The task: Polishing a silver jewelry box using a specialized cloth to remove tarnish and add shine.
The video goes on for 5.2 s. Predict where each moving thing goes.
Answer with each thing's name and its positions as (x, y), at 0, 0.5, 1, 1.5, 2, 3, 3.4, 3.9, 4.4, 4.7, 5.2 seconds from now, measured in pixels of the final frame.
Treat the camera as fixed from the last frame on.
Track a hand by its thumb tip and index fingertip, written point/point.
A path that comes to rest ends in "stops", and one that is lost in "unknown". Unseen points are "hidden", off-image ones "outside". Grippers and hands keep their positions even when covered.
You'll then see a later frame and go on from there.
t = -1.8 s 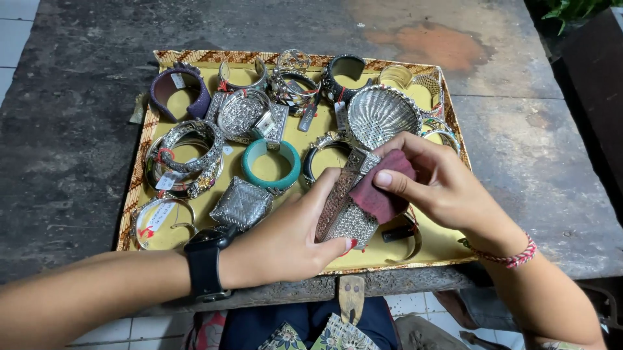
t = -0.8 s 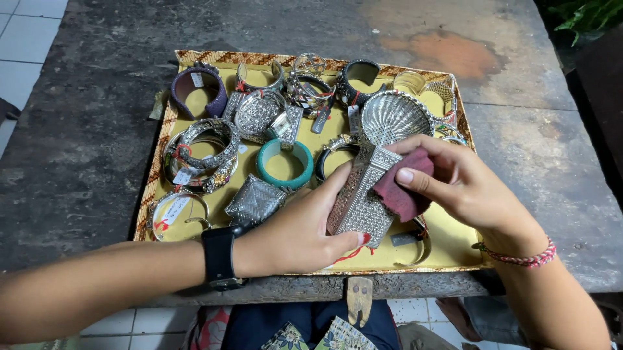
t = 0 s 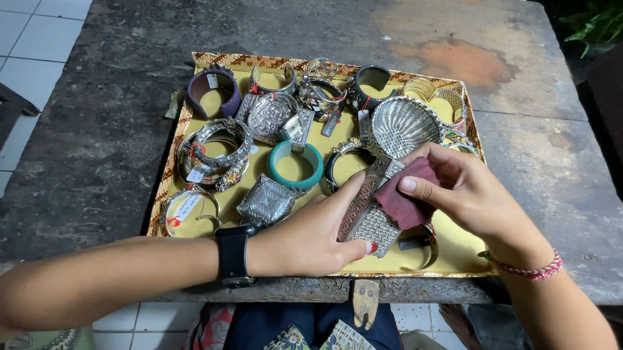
ornate rectangular silver box: (376, 208) (376, 206) (375, 202) (379, 181) (378, 170) (382, 175) (378, 166) stops
maroon polishing cloth: (408, 193) (410, 192) (412, 193) (410, 187) (396, 194) (400, 188) (394, 203) (392, 204) (390, 202) (394, 189) (396, 198)
left hand: (371, 243)/(384, 174) (373, 242)/(379, 165) (370, 241)/(376, 155) (380, 220)/(386, 149) (381, 214)/(380, 141) (386, 216)/(390, 156) (380, 211)/(383, 159) (376, 205)/(379, 149) (377, 209)/(380, 158) (380, 208)/(382, 157) (375, 210)/(379, 165)
right hand: (402, 184)/(400, 178) (405, 182)/(395, 170) (409, 182)/(401, 170) (408, 182)/(397, 135) (394, 184)/(388, 132) (408, 164)/(411, 195) (393, 185)/(390, 189) (391, 195)/(372, 163) (389, 185)/(403, 199) (397, 178)/(377, 188) (407, 155)/(406, 203)

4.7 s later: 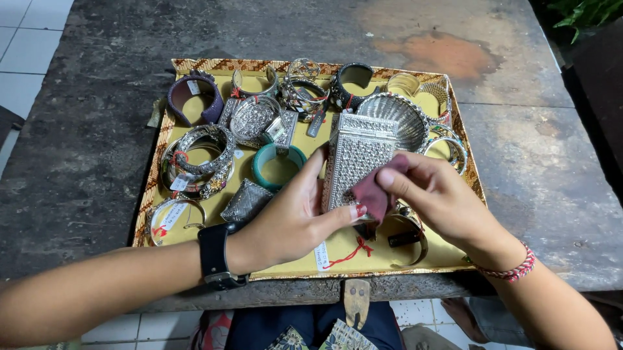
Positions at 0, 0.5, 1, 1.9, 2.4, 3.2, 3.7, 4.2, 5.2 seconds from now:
ornate rectangular silver box: (358, 165) (358, 168) (341, 155) (366, 185) (361, 176) (346, 158) (347, 157) (346, 152) (367, 166)
maroon polishing cloth: (378, 189) (381, 197) (392, 173) (400, 164) (441, 136) (375, 208) (380, 206) (408, 192) (413, 206)
left hand: (362, 209)/(363, 157) (359, 210)/(362, 165) (346, 192)/(343, 151) (364, 226)/(372, 170) (349, 193)/(367, 153) (348, 184)/(367, 159) (356, 188)/(371, 164) (339, 165)/(361, 156) (353, 184)/(345, 119)
right hand: (380, 178)/(362, 188) (390, 154)/(392, 202) (396, 165)/(394, 153) (401, 152)/(403, 138) (441, 122)/(434, 119) (379, 211)/(372, 156) (360, 198)/(363, 143) (382, 196)/(378, 158) (397, 228)/(398, 132)

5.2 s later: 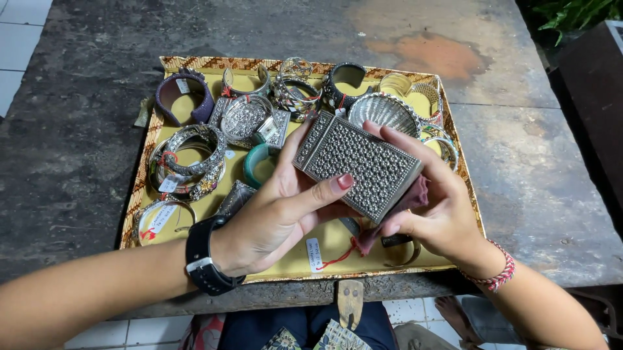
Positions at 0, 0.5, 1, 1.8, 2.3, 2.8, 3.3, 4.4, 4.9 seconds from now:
ornate rectangular silver box: (358, 166) (358, 170) (340, 152) (345, 154) (346, 154) (347, 156) (338, 153) (351, 178) (354, 187)
maroon polishing cloth: (404, 206) (388, 227) (393, 205) (381, 201) (381, 203) (397, 194) (414, 160) (396, 175) (387, 179)
left hand: (343, 185)/(336, 118) (344, 188)/(332, 119) (331, 164)/(321, 120) (335, 167)/(327, 126) (331, 166)/(322, 116) (335, 172)/(328, 123) (339, 175)/(315, 100) (355, 198)/(347, 120) (349, 208)/(363, 135)
right hand: (389, 229)/(389, 132) (400, 213)/(384, 139) (385, 177)/(375, 189) (381, 198)/(402, 188) (386, 204)/(416, 202) (392, 192)/(432, 193) (408, 165)/(435, 168) (390, 176)/(420, 178) (383, 180)/(412, 181)

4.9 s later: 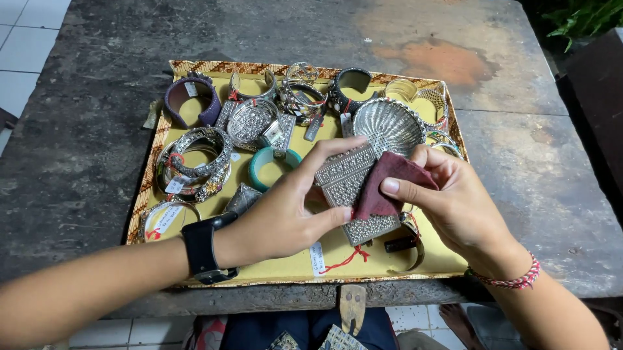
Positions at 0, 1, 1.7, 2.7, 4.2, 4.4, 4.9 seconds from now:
ornate rectangular silver box: (356, 192) (356, 212) (344, 213) (345, 207) (348, 206) (344, 222) (348, 219)
maroon polishing cloth: (390, 185) (392, 183) (383, 195) (388, 195) (403, 192) (399, 205) (400, 211)
left hand: (352, 212)/(366, 140) (354, 227)/(350, 181) (351, 236)/(342, 209) (351, 231)/(351, 168) (357, 228)/(369, 186) (358, 245)/(372, 187) (353, 244)/(371, 185)
right hand: (386, 185)/(415, 187) (386, 185)/(416, 182) (375, 198)/(412, 193) (375, 195)/(410, 189) (386, 194)/(417, 188) (379, 207)/(415, 199) (386, 214)/(413, 204)

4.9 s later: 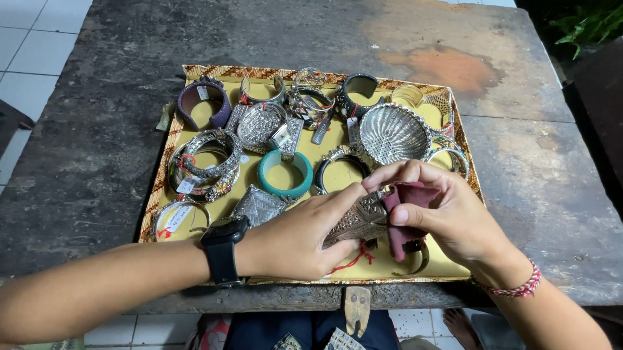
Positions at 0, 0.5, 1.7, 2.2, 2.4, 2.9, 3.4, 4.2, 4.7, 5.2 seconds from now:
ornate rectangular silver box: (354, 220) (361, 232) (361, 216) (363, 201) (359, 199) (353, 206) (357, 218) (360, 214) (362, 213) (355, 197)
maroon polishing cloth: (406, 213) (401, 213) (405, 199) (425, 170) (429, 163) (395, 210) (374, 217) (366, 212) (364, 256) (360, 229)
left hand: (359, 245)/(378, 187) (336, 246)/(372, 208) (343, 237)/(374, 190) (366, 229)/(374, 177) (368, 235)/(368, 169) (369, 259)/(340, 170) (365, 279)/(357, 158) (370, 277)/(362, 157) (375, 271)/(366, 164) (372, 255)/(347, 150)
right hand: (392, 215)/(419, 206) (388, 218)/(401, 207) (393, 196)/(409, 190) (421, 158)/(437, 160) (437, 154)/(436, 142) (401, 195)/(391, 192) (375, 208)/(366, 179) (369, 212)/(366, 161) (376, 204)/(375, 177) (366, 231)/(370, 173)

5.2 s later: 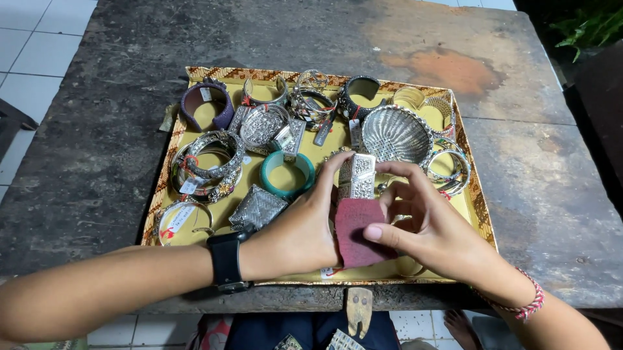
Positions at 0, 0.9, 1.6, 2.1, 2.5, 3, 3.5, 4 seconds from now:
ornate rectangular silver box: (358, 199) (360, 218) (363, 212) (358, 210) (360, 229) (359, 231) (360, 226) (358, 224)
maroon polishing cloth: (363, 231) (373, 211) (373, 213) (366, 220) (383, 203) (384, 200) (381, 207) (384, 211)
left hand: (376, 257)/(350, 152) (369, 273)/(364, 160) (368, 269)/(368, 156) (369, 270)/(364, 158) (368, 278)/(371, 163) (365, 283)/(378, 194) (373, 284)/(360, 164) (366, 280)/(366, 167)
right hand: (370, 233)/(373, 176) (377, 210)/(395, 202) (376, 217)/(403, 215) (370, 221)/(401, 221) (387, 203)/(417, 207) (387, 199)/(417, 205) (381, 209)/(406, 213) (383, 209)/(411, 213)

